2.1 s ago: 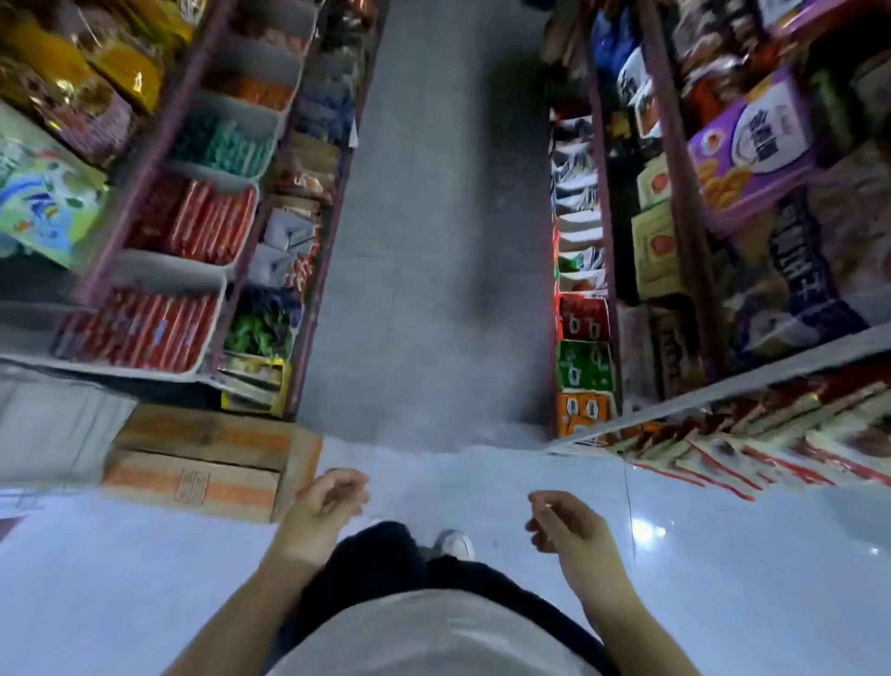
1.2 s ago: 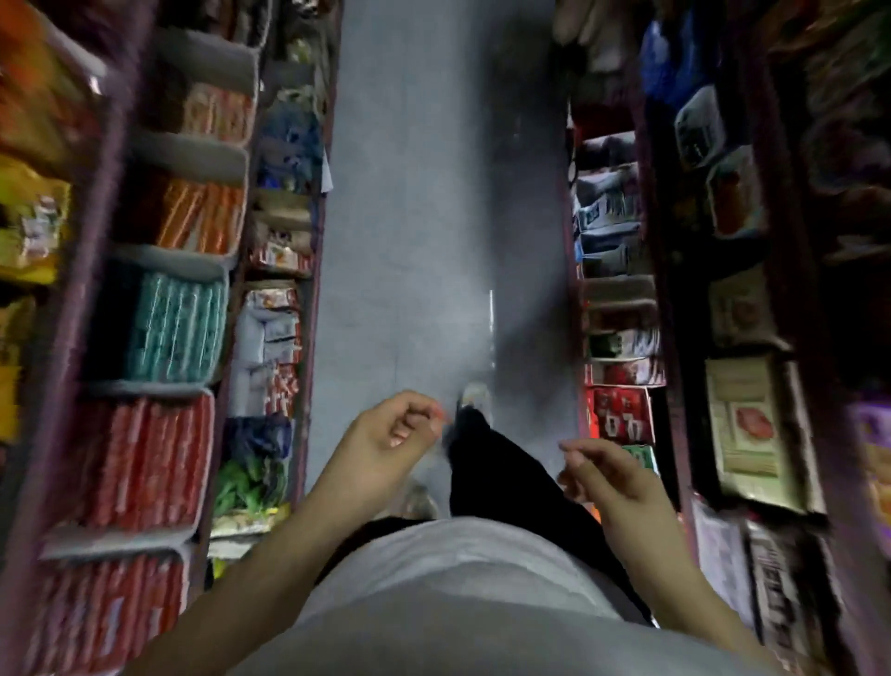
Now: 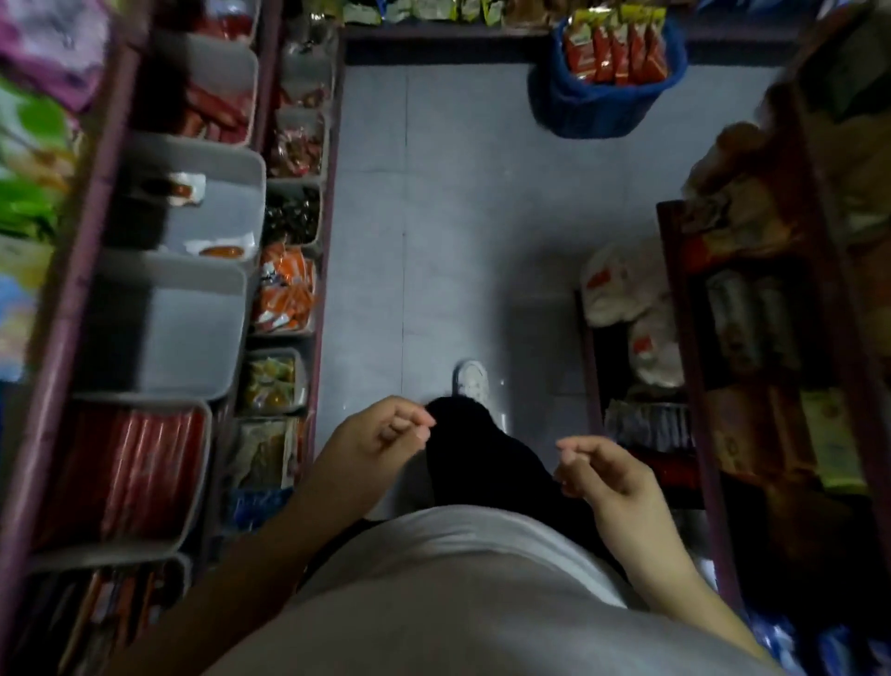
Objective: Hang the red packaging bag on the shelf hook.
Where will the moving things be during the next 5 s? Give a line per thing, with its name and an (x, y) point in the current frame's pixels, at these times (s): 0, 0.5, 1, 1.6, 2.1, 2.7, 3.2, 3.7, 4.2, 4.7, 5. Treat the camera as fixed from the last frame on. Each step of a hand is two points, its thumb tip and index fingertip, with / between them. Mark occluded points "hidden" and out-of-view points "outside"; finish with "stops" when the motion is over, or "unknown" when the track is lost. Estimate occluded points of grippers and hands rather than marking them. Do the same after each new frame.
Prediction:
red crown-top snack bag with green stripe: (601, 52) (601, 52) (601, 52) (601, 52) (601, 57) (611, 2) outside outside outside outside outside
red crown-top snack bag with yellow stripe: (656, 50) (656, 50) (656, 50) (656, 50) (654, 47) (627, 62) (647, 14) outside outside outside outside
left hand: (428, 430)/(437, 431) (408, 92)/(419, 74) outside outside (609, 37)/(604, 40) outside outside outside outside outside outside
right hand: (564, 452)/(553, 454) (515, 31)/(506, 10) outside outside (650, 40)/(657, 43) (625, 48)/(649, 45) (646, 1)/outside outside outside outside outside

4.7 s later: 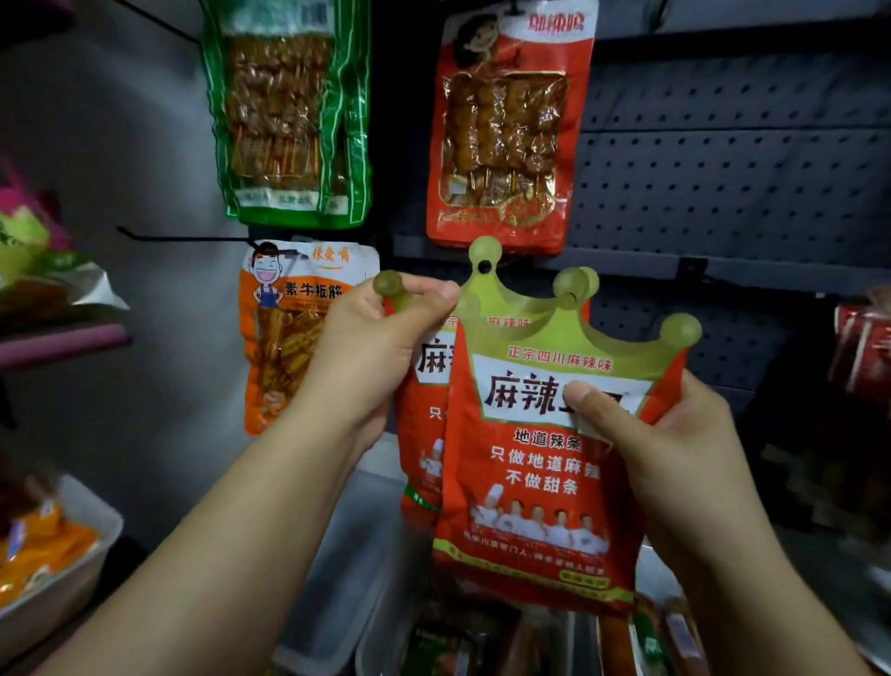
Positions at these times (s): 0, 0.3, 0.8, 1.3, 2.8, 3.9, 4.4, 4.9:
red crown-top snack bag with green stripe: (429, 397) (413, 390) (416, 393) (427, 379) (483, 313) hidden hidden hidden
red crown-top snack bag with yellow stripe: (546, 453) (521, 437) (519, 440) (525, 441) (486, 414) (459, 384) (488, 355) (502, 338)
left hand: (455, 288)/(455, 290) (442, 279)/(447, 282) (452, 287)/(451, 285) (477, 256)/(485, 249) (459, 267)/(480, 292) (478, 237)/(481, 245) (500, 248)/(501, 254) (499, 320)/(461, 283)
right hand: (559, 384)/(580, 362) (545, 376)/(558, 368) (545, 375)/(557, 362) (552, 375)/(561, 363) (525, 360)/(519, 366) (516, 291)/(494, 317) (518, 363)/(526, 360) (524, 355)/(562, 342)

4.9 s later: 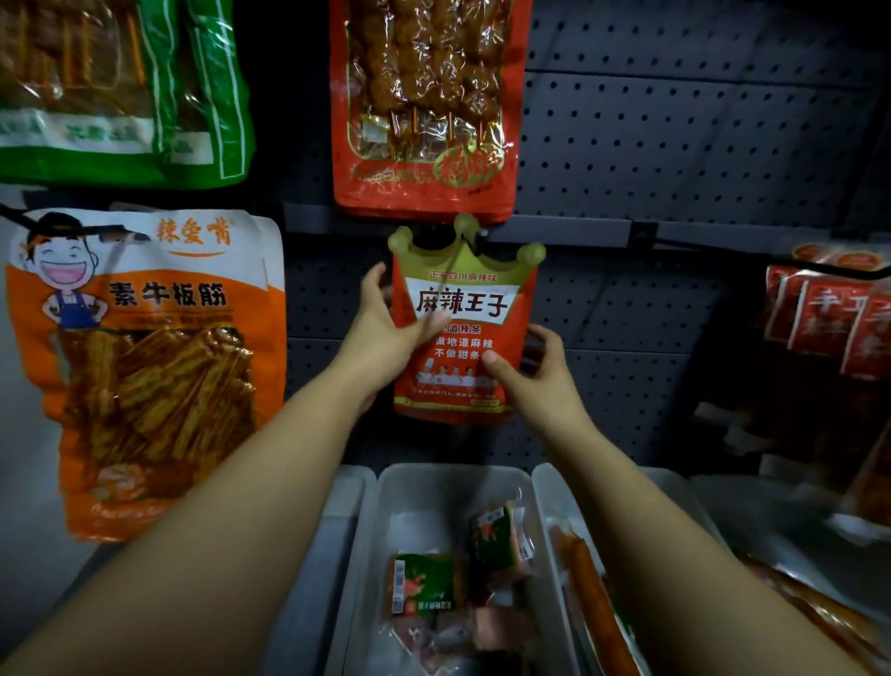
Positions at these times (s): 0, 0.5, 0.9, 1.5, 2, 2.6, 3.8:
red crown-top snack bag with yellow stripe: (459, 332) (456, 325) (456, 332) (555, 269) stops
red crown-top snack bag with yellow stripe: hidden hidden hidden hidden outside outside (763, 512)
red crown-top snack bag with green stripe: hidden hidden hidden hidden outside outside (664, 624)
left hand: (449, 308)/(387, 264) (440, 341)/(416, 312) (434, 363)/(395, 331) outside outside outside (568, 319)/(483, 263)
right hand: (484, 349)/(518, 327) (480, 341)/(497, 333) (476, 362)/(504, 341) outside outside outside (680, 462)/(643, 450)

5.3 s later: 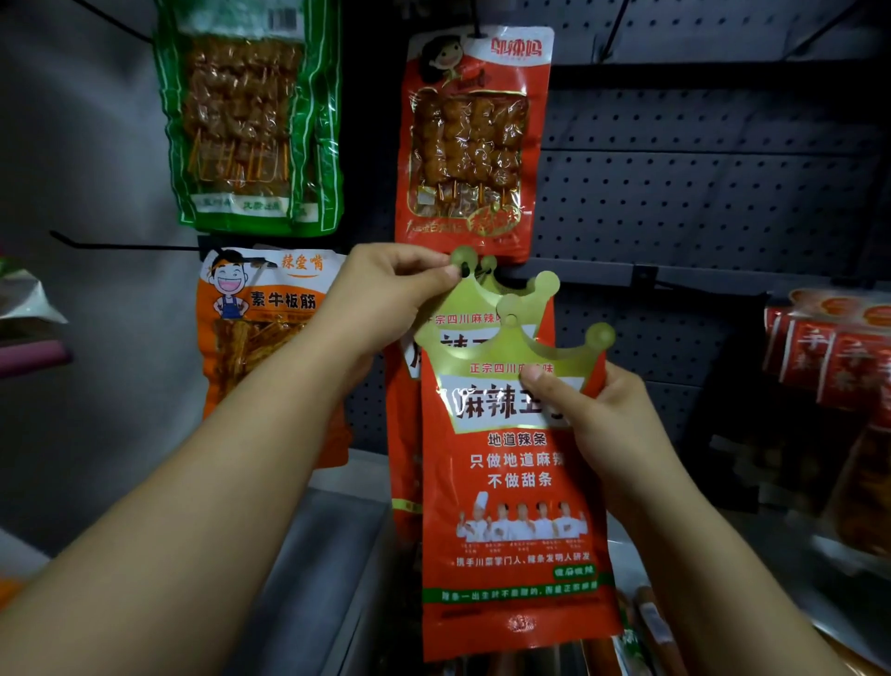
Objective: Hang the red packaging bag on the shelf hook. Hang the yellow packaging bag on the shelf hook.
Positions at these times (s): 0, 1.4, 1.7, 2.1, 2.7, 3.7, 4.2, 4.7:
red crown-top snack bag with yellow stripe: (445, 348) (468, 317) (464, 295) (464, 295) hidden hidden hidden hidden
red crown-top snack bag with green stripe: (512, 488) (497, 416) (472, 422) (436, 406) (451, 397) (471, 354) (473, 354) (599, 493)
left hand: (462, 264)/(465, 262) (460, 259)/(463, 251) (453, 269)/(463, 301) (448, 259)/(440, 289) (463, 242)/(458, 261) (458, 337)/(445, 324) (444, 374)/(418, 344) outside
right hand: (520, 365)/(521, 373) (517, 354)/(520, 360) (497, 353)/(494, 358) (482, 318)/(474, 334) (491, 302)/(482, 316) (503, 340)/(515, 345) (515, 387)/(536, 380) outside

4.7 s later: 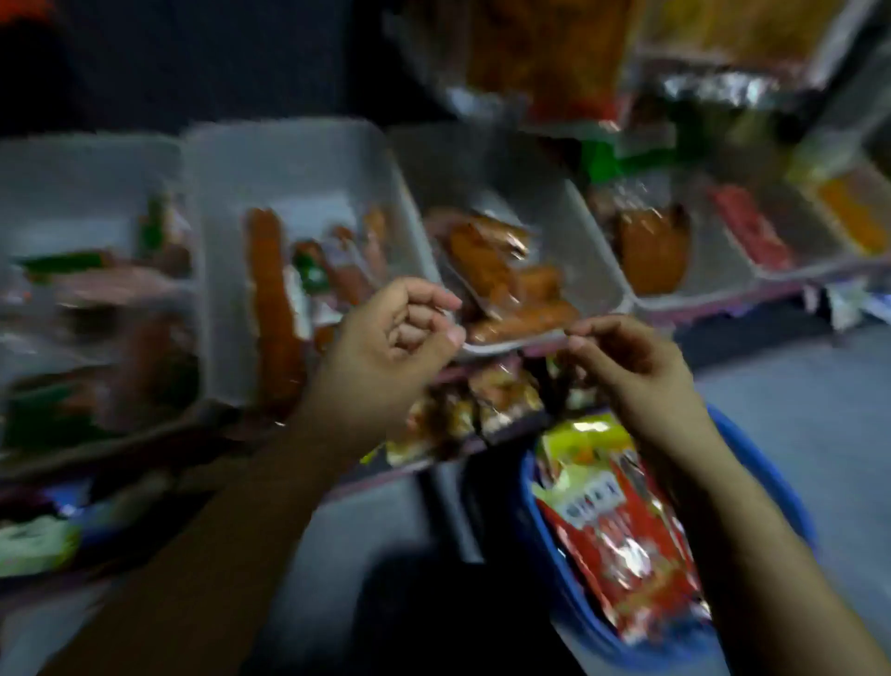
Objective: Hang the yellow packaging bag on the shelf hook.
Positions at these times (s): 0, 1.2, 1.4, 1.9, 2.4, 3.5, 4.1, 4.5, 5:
red crown-top snack bag with yellow stripe: (620, 546) (629, 497) (609, 493) (582, 494) (607, 491) hidden hidden hidden hidden
yellow-topped snack bag: hidden (739, 486) (723, 485) (692, 502) (699, 508) hidden hidden hidden hidden
left hand: (454, 340)/(460, 320) (627, 508)/(607, 493) (609, 502)/(594, 493) (583, 500)/(566, 495) (605, 495)/(585, 487) unknown
right hand: (565, 347)/(566, 345) (655, 491)/(640, 492) (681, 462)/(676, 457) (661, 481)/(673, 443) (650, 430)/(670, 437) unknown

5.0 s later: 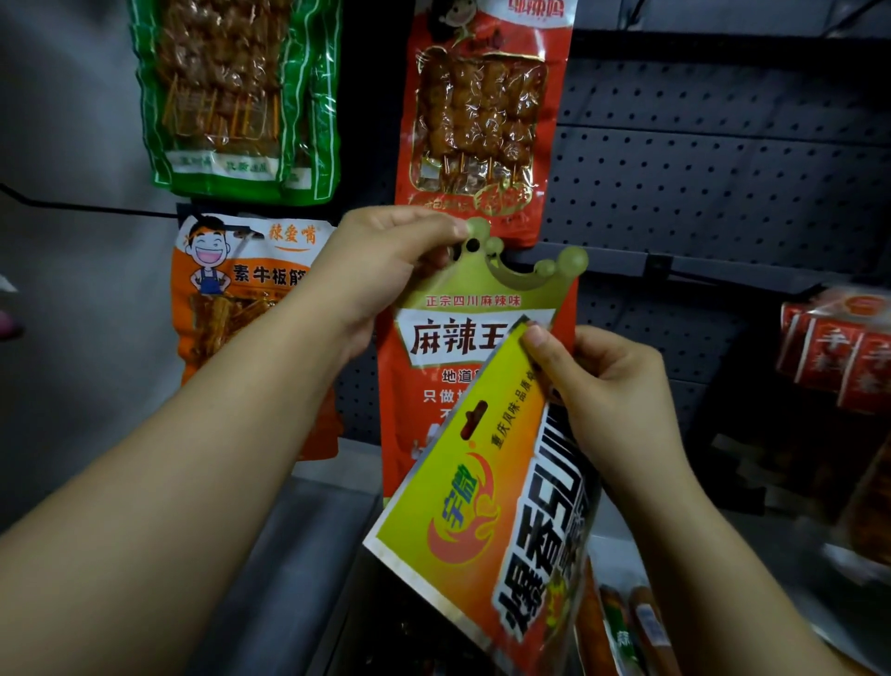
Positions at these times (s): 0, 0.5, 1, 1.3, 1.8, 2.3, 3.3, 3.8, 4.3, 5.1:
red crown-top snack bag with yellow stripe: (452, 362) (466, 355) (476, 323) stops
yellow-topped snack bag: (508, 523) (511, 514) (497, 456) (492, 436) (511, 443) (704, 512) (805, 474) (700, 400) (649, 372) (723, 472)
left hand: (466, 226)/(472, 238) (474, 240)/(476, 245) (456, 306)/(456, 299) (465, 300)/(461, 295) (462, 299)/(438, 284) (621, 339)/(617, 320) (745, 327)/(696, 249) (633, 351)/(619, 339) (591, 348)/(589, 343) outside
right hand: (532, 328)/(516, 346) (527, 347)/(518, 362) (521, 330)/(512, 339) (523, 323)/(516, 335) (583, 332)/(569, 356) (751, 344)/(767, 364) (861, 310)/(877, 343) (723, 424)/(806, 352) (689, 392)/(720, 324) outside

